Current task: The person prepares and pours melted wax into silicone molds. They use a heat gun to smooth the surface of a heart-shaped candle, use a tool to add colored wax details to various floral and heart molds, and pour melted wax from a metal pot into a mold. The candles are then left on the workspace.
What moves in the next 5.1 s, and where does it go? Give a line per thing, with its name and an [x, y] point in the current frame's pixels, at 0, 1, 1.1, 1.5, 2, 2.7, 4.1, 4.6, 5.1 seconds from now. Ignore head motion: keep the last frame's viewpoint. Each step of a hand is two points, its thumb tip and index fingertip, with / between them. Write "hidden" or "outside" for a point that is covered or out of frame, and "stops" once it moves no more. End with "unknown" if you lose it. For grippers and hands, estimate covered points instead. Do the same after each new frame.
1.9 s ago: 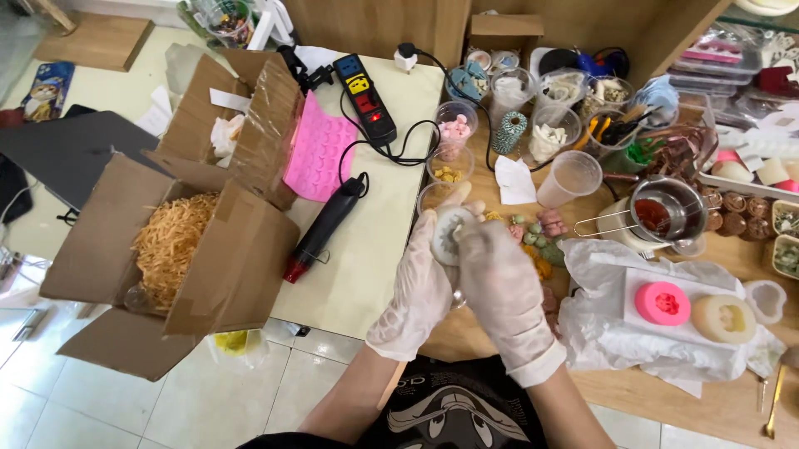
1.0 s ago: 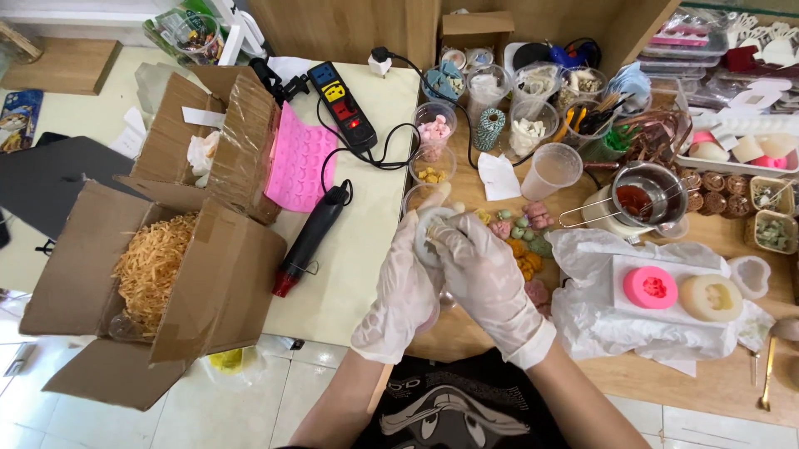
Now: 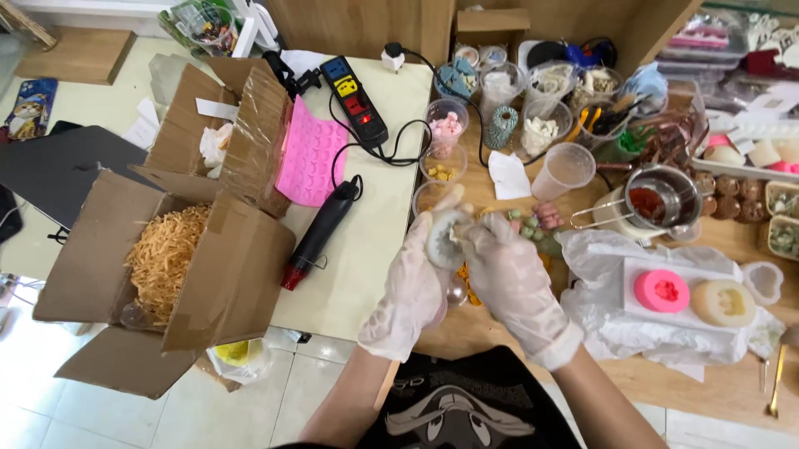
white round flower silicone mold: [448, 238] [327, 242] [307, 254] [301, 273] [430, 268] [531, 292] [567, 281] [652, 310] [645, 300]
crumpled white tissue wad: [456, 233] [432, 246] [414, 273] [355, 272] [349, 266] stops
pink round silicone mold: [662, 291] [662, 291] [662, 291] [662, 291] [662, 291] [662, 291] [781, 438] hidden hidden
cream round silicone mold: [724, 303] [724, 303] [724, 303] [724, 303] [724, 303] [704, 308] outside [730, 409] [740, 409]
left hand: [423, 214]/[457, 192] [279, 230]/[322, 204] [254, 247]/[295, 217] [243, 267]/[287, 233] [404, 244]/[446, 236] [540, 269]/[563, 267] [582, 249]/[600, 259] [683, 294]/[680, 297] [667, 257]/[654, 227]
right hand: [467, 242]/[472, 238] [438, 230]/[443, 223] [409, 241]/[410, 239] [360, 255]/[361, 247] [476, 280]/[496, 237] [673, 329]/[710, 281] [781, 421]/outside [705, 409]/[778, 396] [719, 420]/[774, 373]

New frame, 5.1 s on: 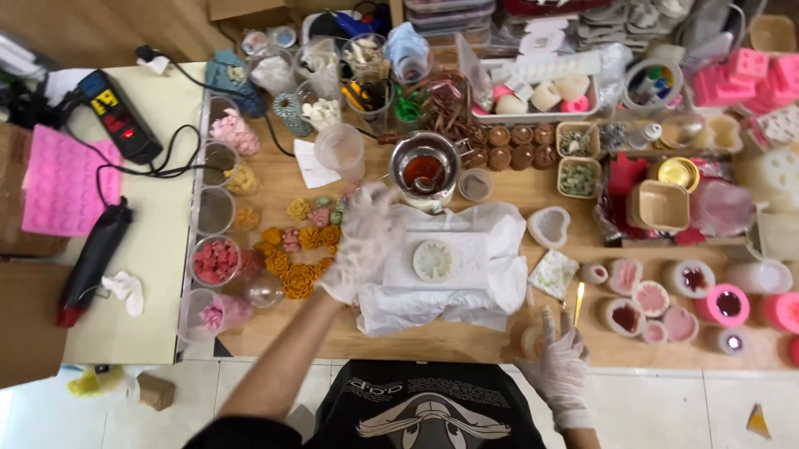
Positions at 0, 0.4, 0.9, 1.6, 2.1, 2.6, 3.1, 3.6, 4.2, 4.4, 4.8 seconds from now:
steel melting pot with wire handle: [424, 165] [424, 168] [420, 162] [424, 202] [425, 209] [429, 215] [436, 218] stops
thin metal stirring spoon: [428, 182] [428, 182] [428, 182] [442, 208] [455, 232] [463, 240] [466, 244] stops
left hand: [407, 222]/[395, 194] [382, 209]/[365, 200] [367, 213]/[351, 203] [346, 247]/[330, 236] [350, 243]/[339, 234] [358, 248]/[360, 227] [363, 251]/[356, 237] [361, 252]/[355, 240] [357, 252]/[361, 234] stops
right hand: [514, 356]/[550, 304] [551, 277]/[573, 255] [486, 212]/[505, 184] [445, 231]/[442, 235] [450, 270]/[445, 273] [457, 280]/[452, 280] [458, 281]/[454, 282] [457, 285]/[454, 289] [455, 288]/[457, 298] [457, 288]/[457, 297] [461, 289]/[459, 291]

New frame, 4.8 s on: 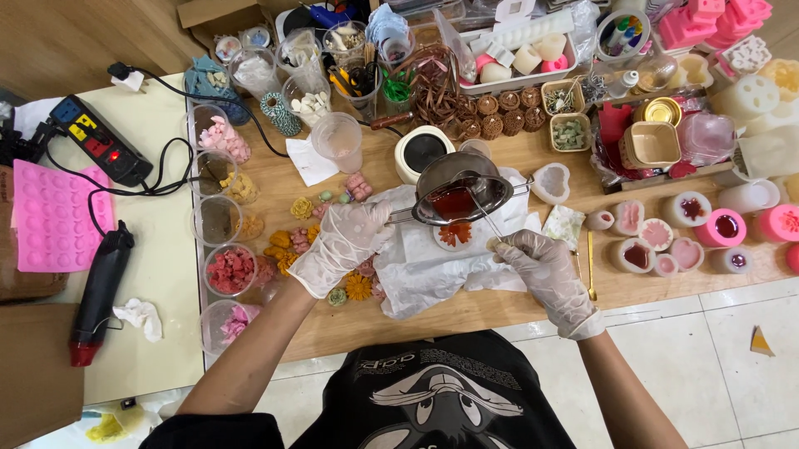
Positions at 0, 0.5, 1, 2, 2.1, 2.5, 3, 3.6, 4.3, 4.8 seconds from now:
steel melting pot with wire handle: [461, 188] [464, 191] [466, 190] [467, 192] [467, 191] [469, 190] [453, 182] [446, 174] [449, 173] [436, 127]
thin metal stirring spoon: [486, 216] [490, 217] [491, 216] [493, 218] [494, 218] [495, 216] [492, 201] [486, 185] [486, 176] [451, 124]
left hand: [389, 230]/[389, 210] [391, 228]/[389, 209] [392, 229]/[390, 213] [393, 227]/[387, 215] [393, 227]/[388, 214] [393, 226]/[392, 211] [393, 222]/[398, 202] [388, 223]/[373, 216] [389, 220]/[369, 218] [379, 184]/[367, 181]
right hand: [498, 248]/[495, 252] [502, 248]/[498, 248] [504, 250]/[500, 248] [503, 251]/[500, 251] [503, 250]/[501, 250] [505, 250]/[501, 248] [504, 235]/[497, 233] [508, 211]/[498, 206] [511, 205]/[501, 198] [532, 202]/[522, 191]

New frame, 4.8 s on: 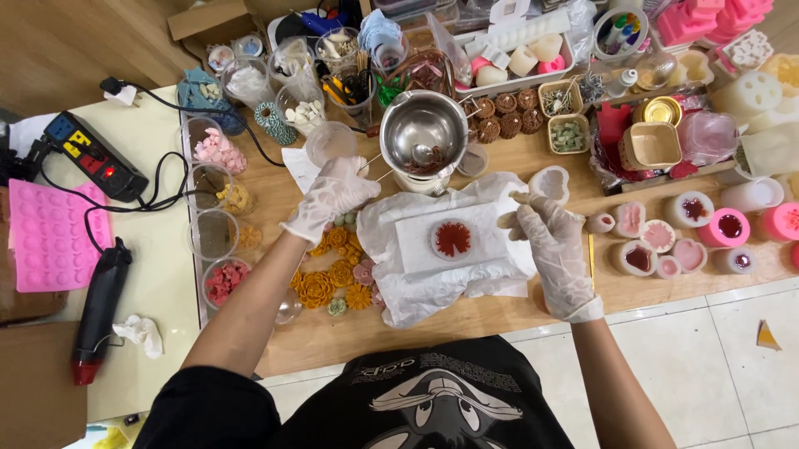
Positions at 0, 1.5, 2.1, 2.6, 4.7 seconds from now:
steel melting pot with wire handle: [423, 133] [388, 142] [245, 212] [102, 319] [339, 184]
white paper tissue sheet: [298, 167] [298, 167] [291, 162] [288, 159] [344, 255]
left hand: [368, 193]/[355, 191] [345, 205]/[341, 201] [236, 304]/[224, 311] [127, 411]/[102, 439] [304, 285]/[288, 282]
right hand: [523, 209]/[513, 197] [639, 224]/[635, 213] [449, 180]/[442, 171] [286, 206]/[283, 207] [339, 193]/[330, 169]

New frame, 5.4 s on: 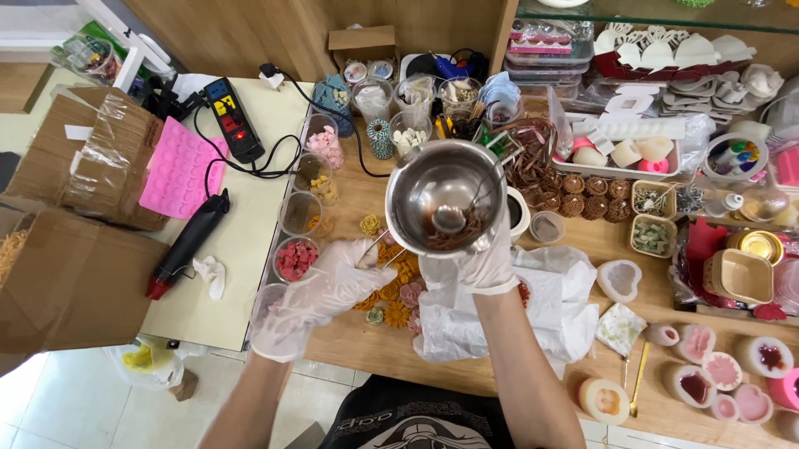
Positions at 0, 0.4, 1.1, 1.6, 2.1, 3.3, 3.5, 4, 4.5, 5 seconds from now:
white round flower silicone mold: [523, 293] [523, 293] [523, 293] [523, 293] [523, 293] [513, 287] [514, 288] [519, 285] [541, 287] [554, 291]
steel melting pot with wire handle: [447, 197] [447, 185] [507, 199] stops
white paper tissue sheet: [439, 267] [448, 259] [733, 346] [681, 285] [596, 236] stops
left hand: [394, 274]/[367, 273] [395, 249]/[378, 241] [456, 220]/[448, 211] [457, 211]/[455, 196] [467, 220]/[469, 188] [498, 315]/[506, 263] [498, 314]/[506, 264] [506, 312]/[511, 263] [525, 310]/[526, 266] [536, 318]/[540, 265]
right hand: [478, 189]/[463, 172] [454, 226]/[448, 209] [759, 347]/[748, 318] [698, 287]/[689, 271] [627, 210]/[621, 211] [519, 317]/[531, 269] [520, 318]/[531, 270] [520, 318]/[535, 268] [541, 319]/[558, 267] [553, 323]/[571, 272]

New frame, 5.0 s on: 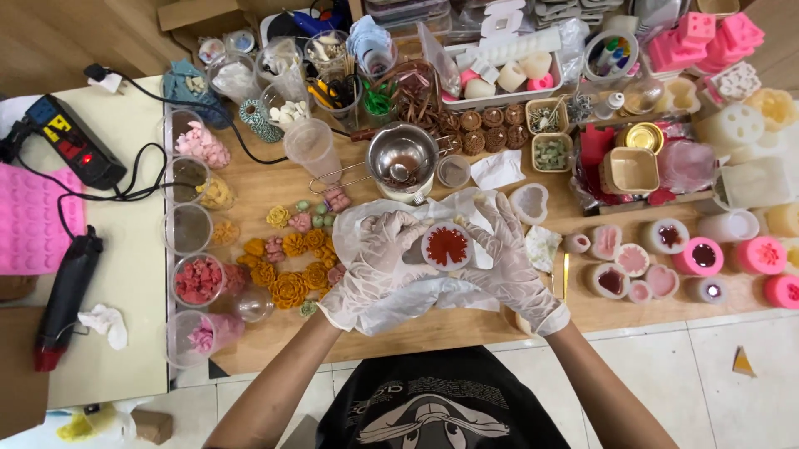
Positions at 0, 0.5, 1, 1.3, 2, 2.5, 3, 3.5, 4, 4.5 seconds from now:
white round flower silicone mold: [447, 246] [445, 242] [467, 249] [495, 259] [605, 289] [677, 303] [686, 314] [714, 321] [782, 328] outside
left hand: [435, 278]/[429, 224] [429, 268]/[436, 215] [448, 274]/[460, 221] [475, 281]/[492, 231] [596, 314]/[619, 262] [678, 332]/[709, 281] [679, 334]/[720, 286] [710, 342]/[749, 294] outside outside
right hand: [454, 276]/[458, 223] [445, 273]/[461, 220] [462, 278]/[485, 224] [492, 292]/[521, 236] [618, 324]/[659, 275] [697, 343]/[740, 294] [699, 351]/[760, 309] [733, 359]/[796, 313] outside outside

